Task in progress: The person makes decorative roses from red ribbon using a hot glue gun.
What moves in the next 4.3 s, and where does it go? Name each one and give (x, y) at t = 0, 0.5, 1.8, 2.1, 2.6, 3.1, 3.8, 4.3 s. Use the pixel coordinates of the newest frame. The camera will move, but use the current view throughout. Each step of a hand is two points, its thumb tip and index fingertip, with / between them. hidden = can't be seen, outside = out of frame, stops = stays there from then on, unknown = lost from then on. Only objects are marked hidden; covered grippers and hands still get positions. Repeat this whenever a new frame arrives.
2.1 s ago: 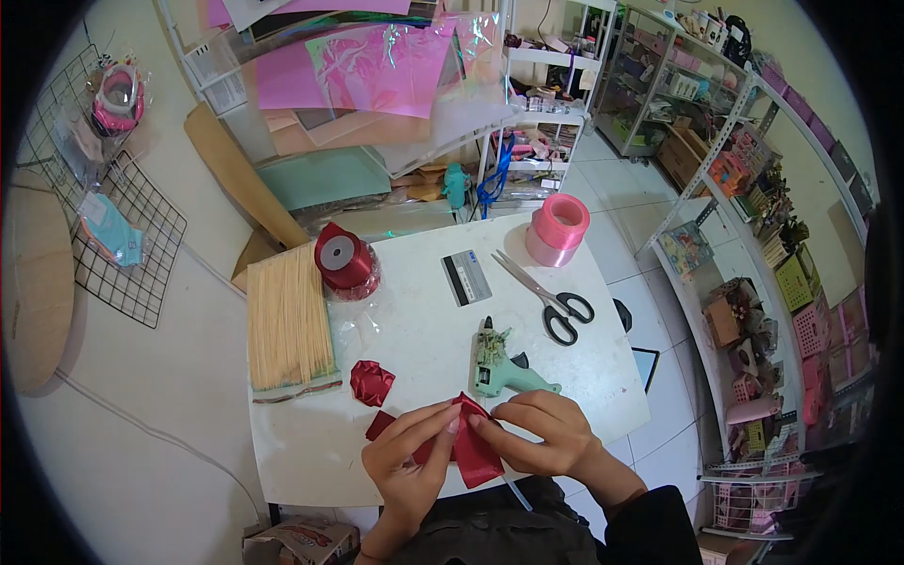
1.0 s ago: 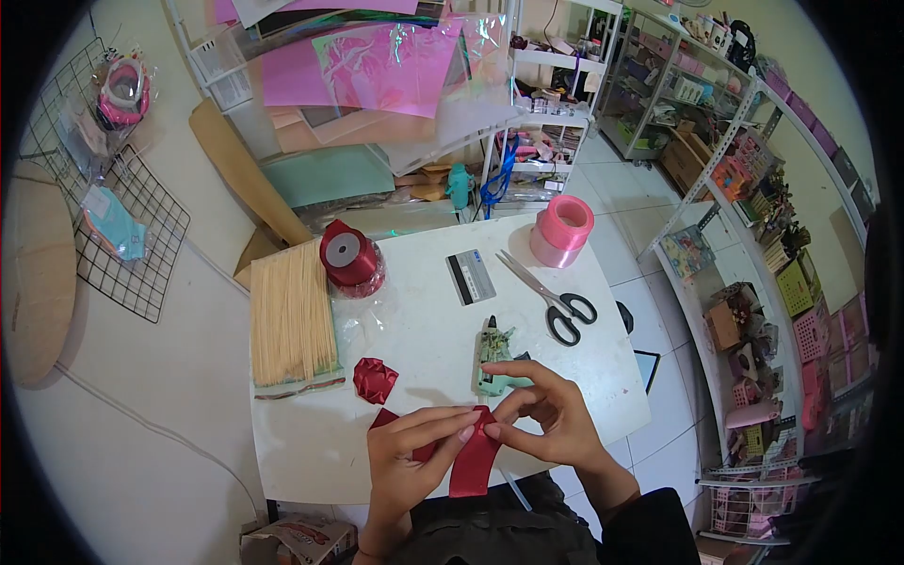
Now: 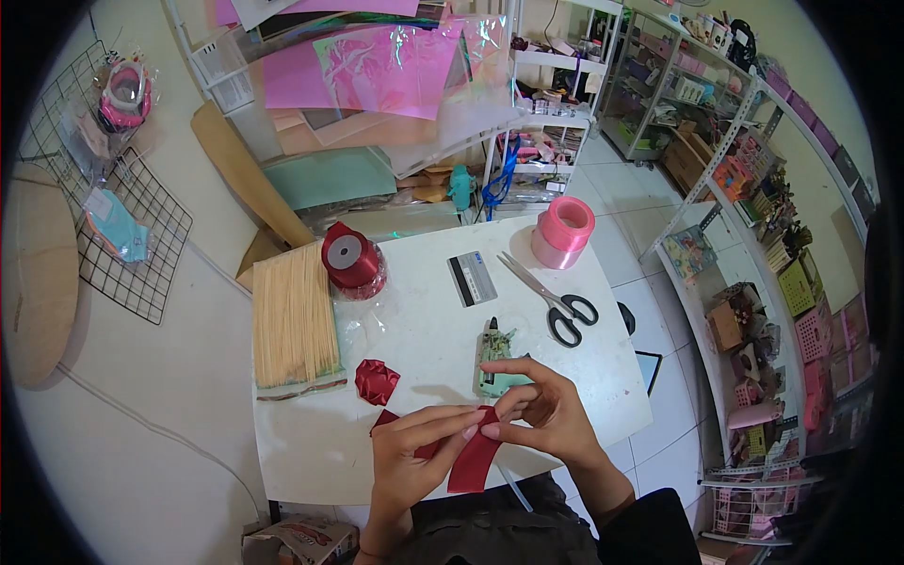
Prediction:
red ribbon piece folded into a petal: (472, 446) (470, 447) (475, 446) (476, 447) (470, 420) (480, 418) (484, 404) (482, 402)
left hand: (467, 426)/(478, 407) (463, 429)/(473, 411) (470, 440)/(479, 410) (471, 440)/(477, 410) (462, 430)/(450, 374) (465, 428)/(466, 403) (466, 445)/(474, 410) (469, 443)/(470, 405)
right hand: (490, 433)/(486, 366) (494, 441)/(492, 364) (489, 438)/(487, 364) (492, 435)/(488, 361) (509, 418)/(522, 391) (496, 454)/(501, 444) (491, 440)/(493, 427) (493, 428)/(495, 419)

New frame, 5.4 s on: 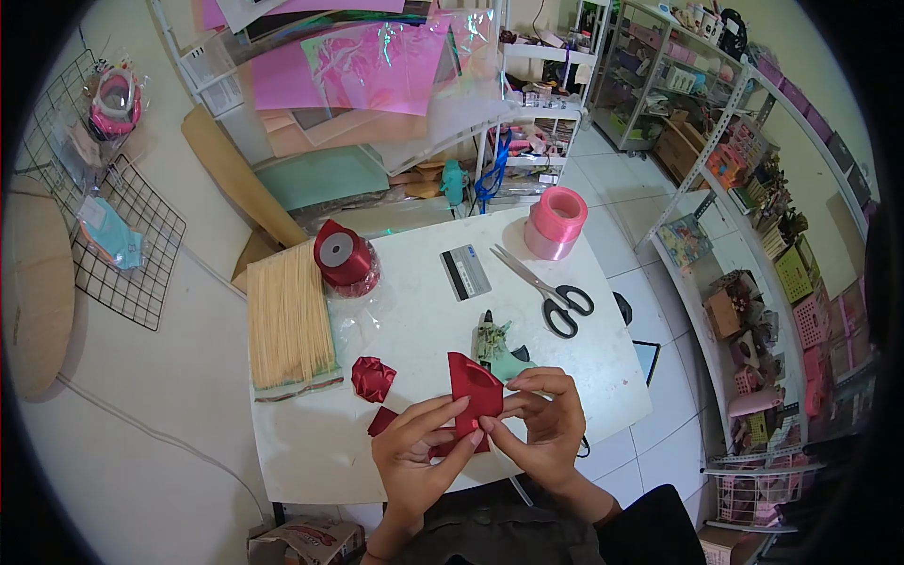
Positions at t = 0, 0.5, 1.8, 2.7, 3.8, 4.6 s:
red ribbon piece folded into a petal: (476, 394) (485, 396) (490, 403) (491, 404) (462, 428) (435, 382)
left hand: (475, 433)/(462, 396) (481, 437)/(475, 400) (487, 446)/(479, 411) (490, 447)/(481, 415) (455, 421)/(422, 363) (428, 389)/(421, 366)
right hand: (487, 425)/(519, 382) (486, 431)/(493, 360) (496, 436)/(507, 361) (493, 433)/(509, 355) (489, 413)/(481, 354) (530, 384)/(531, 343)

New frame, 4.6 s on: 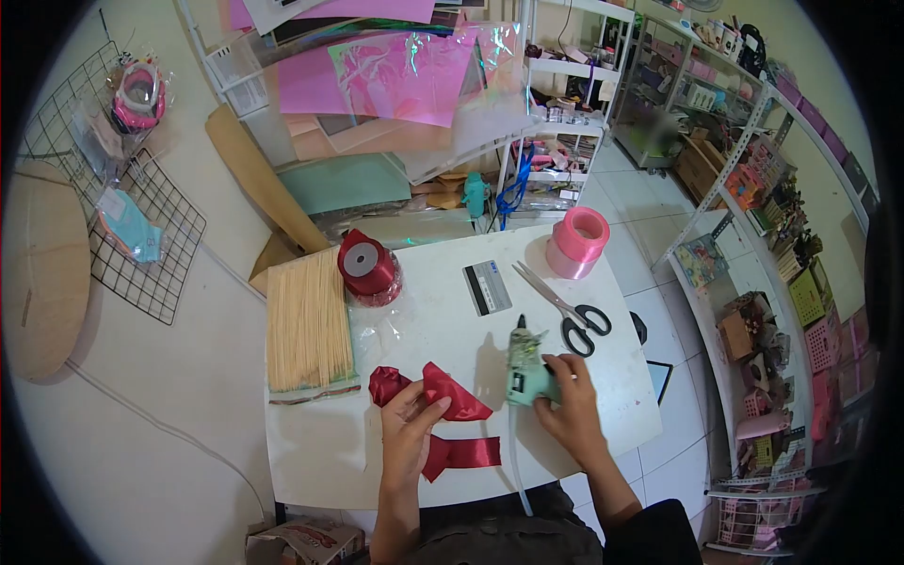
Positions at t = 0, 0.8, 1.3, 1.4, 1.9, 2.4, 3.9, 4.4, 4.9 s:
red ribbon piece folded into a petal: (453, 395) (466, 397) (467, 399) (467, 399) (470, 399) (463, 399) (458, 404) (454, 397) (483, 420)
mint green hot glue gun: (527, 370) (531, 417) (529, 417) (529, 417) (533, 415) (545, 423) (536, 393) (512, 374) (515, 376)
left hand: (446, 402)/(440, 379) (458, 401)/(444, 386) (460, 401)/(446, 388) (459, 402)/(446, 389) (461, 403)/(447, 390) (448, 400)/(433, 388) (446, 403)/(431, 389) (443, 393)/(432, 378) (476, 425)/(463, 399)
right hand: (546, 401)/(550, 360) (509, 442)/(514, 427) (505, 440)/(512, 428) (505, 440)/(512, 428) (507, 439)/(513, 427) (523, 445)/(529, 435) (527, 414)/(542, 392) (530, 400)/(535, 362) (505, 462)/(504, 458)

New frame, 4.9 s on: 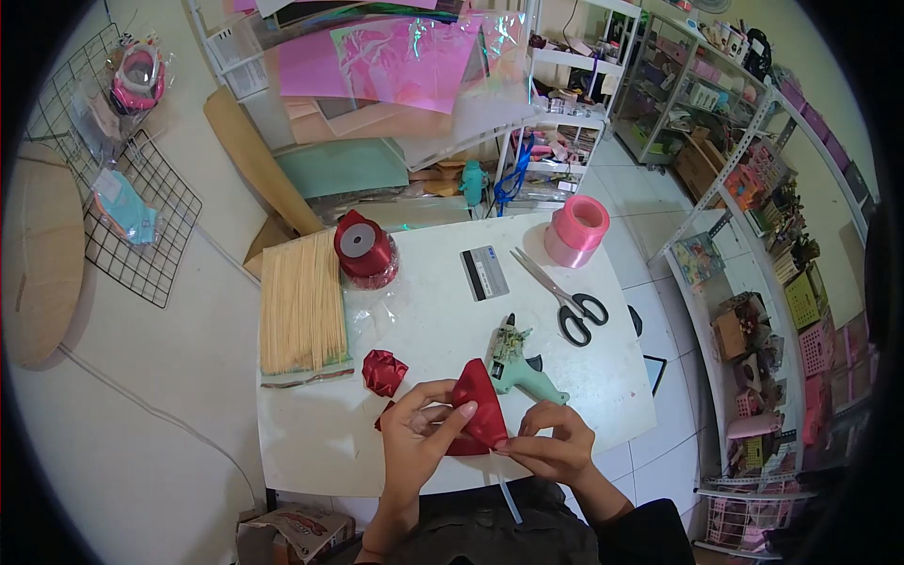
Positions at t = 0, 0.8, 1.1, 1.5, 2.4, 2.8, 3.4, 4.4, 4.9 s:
red ribbon piece folded into a petal: (479, 405) (477, 399) (477, 403) (478, 409) (479, 414) (476, 409) (484, 408) (489, 429) (491, 432)
left hand: (471, 411)/(459, 383) (483, 428)/(467, 383) (479, 433)/(466, 385) (485, 442)/(468, 382) (482, 439)/(461, 375) (478, 430)/(453, 371) (480, 428)/(449, 362) (470, 450)/(482, 376) (462, 432)/(472, 360)
right hand: (500, 450)/(500, 445) (494, 431)/(501, 420) (491, 433)/(498, 421) (490, 431)/(500, 417) (493, 436)/(527, 386) (497, 428)/(535, 368) (492, 431)/(503, 364) (531, 420)/(533, 352) (527, 445)/(528, 439)

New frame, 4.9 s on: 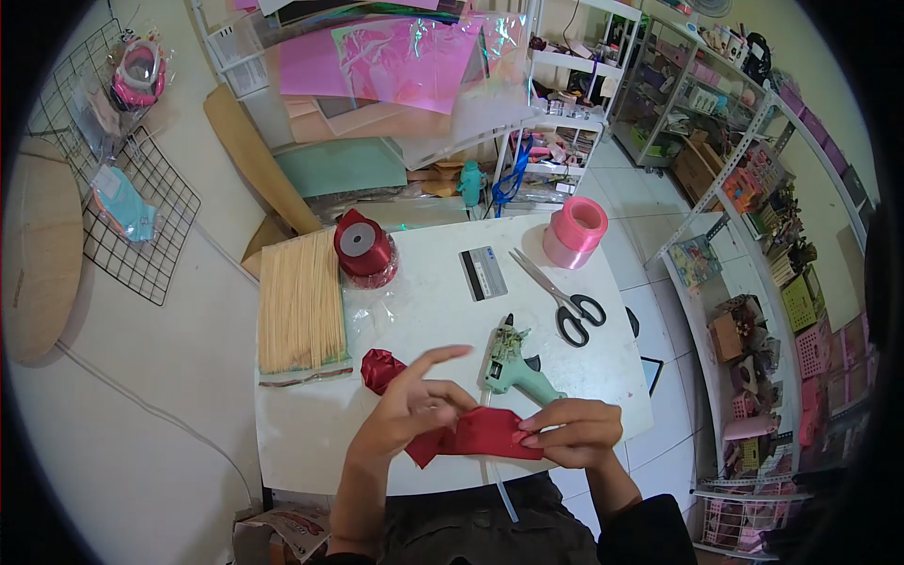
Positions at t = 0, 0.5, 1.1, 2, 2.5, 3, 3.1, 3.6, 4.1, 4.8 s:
red ribbon piece folded into a petal: (490, 431) (480, 426) (485, 425) (483, 344) (488, 315) (483, 309) (483, 308) (476, 303) stops
left hand: (462, 430)/(472, 359) (468, 412)/(431, 350) (471, 414)/(421, 352) (467, 337)/(465, 320) (463, 324)/(466, 301) (470, 343)/(457, 296) (474, 346)/(458, 297) (477, 339)/(454, 292) (474, 338)/(451, 296) (469, 339)/(451, 301)
right hand: (526, 443)/(527, 437) (513, 447)/(508, 441) (508, 452)/(502, 445) (488, 378)/(491, 363) (498, 348)/(504, 335) (494, 337)/(503, 326) (494, 335)/(502, 324) (488, 331)/(495, 321) (486, 332)/(497, 324) (484, 333)/(528, 318)

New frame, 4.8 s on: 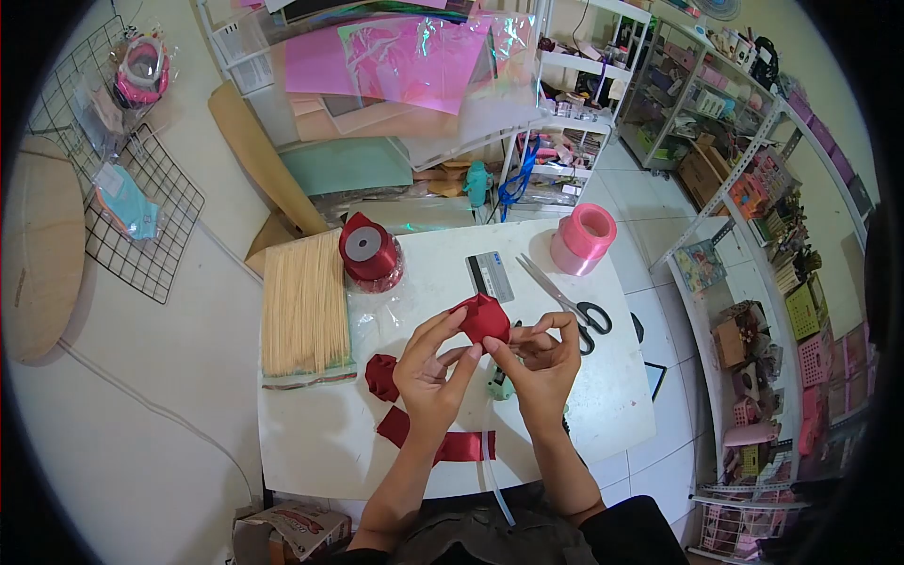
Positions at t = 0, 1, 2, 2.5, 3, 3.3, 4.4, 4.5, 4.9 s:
red ribbon piece folded into a petal: (483, 319) (487, 329) (480, 326) (485, 332) (484, 346) (476, 350) (407, 366) (412, 351) (414, 332)
left hand: (476, 349)/(459, 311) (477, 353)/(466, 319) (475, 355)/(462, 318) (473, 359)/(463, 322) (462, 365)/(454, 330) (456, 358)/(444, 324) (204, 492)/(172, 487) (202, 487)/(178, 480) (402, 401)/(396, 378)
right hand: (491, 344)/(536, 329) (490, 351)/(515, 307) unknown

